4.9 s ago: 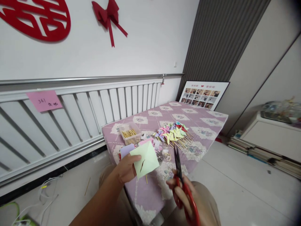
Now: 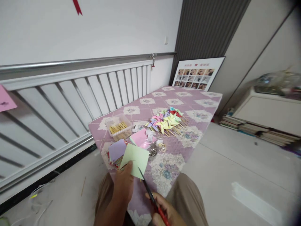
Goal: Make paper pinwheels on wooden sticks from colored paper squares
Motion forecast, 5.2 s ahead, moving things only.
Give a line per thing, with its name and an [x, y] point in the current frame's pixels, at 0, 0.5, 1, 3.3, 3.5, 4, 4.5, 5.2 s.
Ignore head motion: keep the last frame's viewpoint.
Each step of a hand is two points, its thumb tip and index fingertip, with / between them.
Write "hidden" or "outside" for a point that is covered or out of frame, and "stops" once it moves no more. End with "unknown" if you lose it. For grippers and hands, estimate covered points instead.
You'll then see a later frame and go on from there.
light green paper square: [135, 159] [129, 164] [122, 169] [130, 171] [130, 170] [130, 170] [134, 169] [141, 166]
red-handled scissors: hidden [187, 183] [180, 167] [169, 168] stops

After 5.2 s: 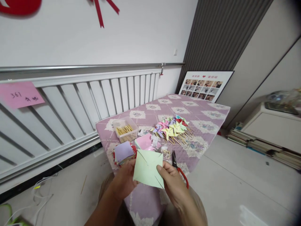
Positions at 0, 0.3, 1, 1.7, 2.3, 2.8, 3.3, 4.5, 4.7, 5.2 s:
light green paper square: [149, 167] [154, 161] [147, 158] [151, 158] [152, 158] [152, 159] [151, 161] [153, 157] [151, 157] [151, 159]
left hand: [136, 158]/[147, 160] [145, 171]/[149, 166] [147, 155]/[146, 149] [150, 158]/[151, 152] [153, 160]/[153, 162] [156, 163]/[155, 162] [148, 162]/[149, 162] [141, 159]/[146, 158] [149, 165]/[150, 161] [153, 162]/[150, 163]
right hand: [156, 165]/[154, 165] [160, 160]/[158, 159] [165, 164]/[165, 162] [157, 172]/[154, 170] [158, 166]/[157, 175] [158, 166]/[158, 175] [164, 160]/[160, 157] [153, 157]/[152, 154] stops

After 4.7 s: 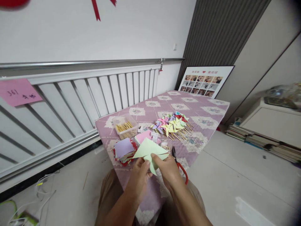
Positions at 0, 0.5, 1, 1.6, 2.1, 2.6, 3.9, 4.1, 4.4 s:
light green paper square: [151, 153] [151, 155] [151, 154] [148, 149] [143, 147] [145, 150] [146, 156] [147, 154] [149, 162]
left hand: [149, 161]/[150, 157] [153, 158]/[151, 158] [151, 155]/[152, 156] [151, 149]/[153, 149] [146, 145]/[146, 145] [147, 151]/[149, 151] [148, 157]/[150, 157] [145, 157]/[144, 164] [145, 164]/[142, 169]
right hand: [151, 153]/[150, 151] [152, 154]/[150, 151] [151, 153]/[150, 148] [153, 148]/[152, 147] [152, 163]/[146, 156] [152, 161]/[149, 164] [153, 163]/[154, 169] [165, 156]/[167, 151] [151, 162]/[147, 161]

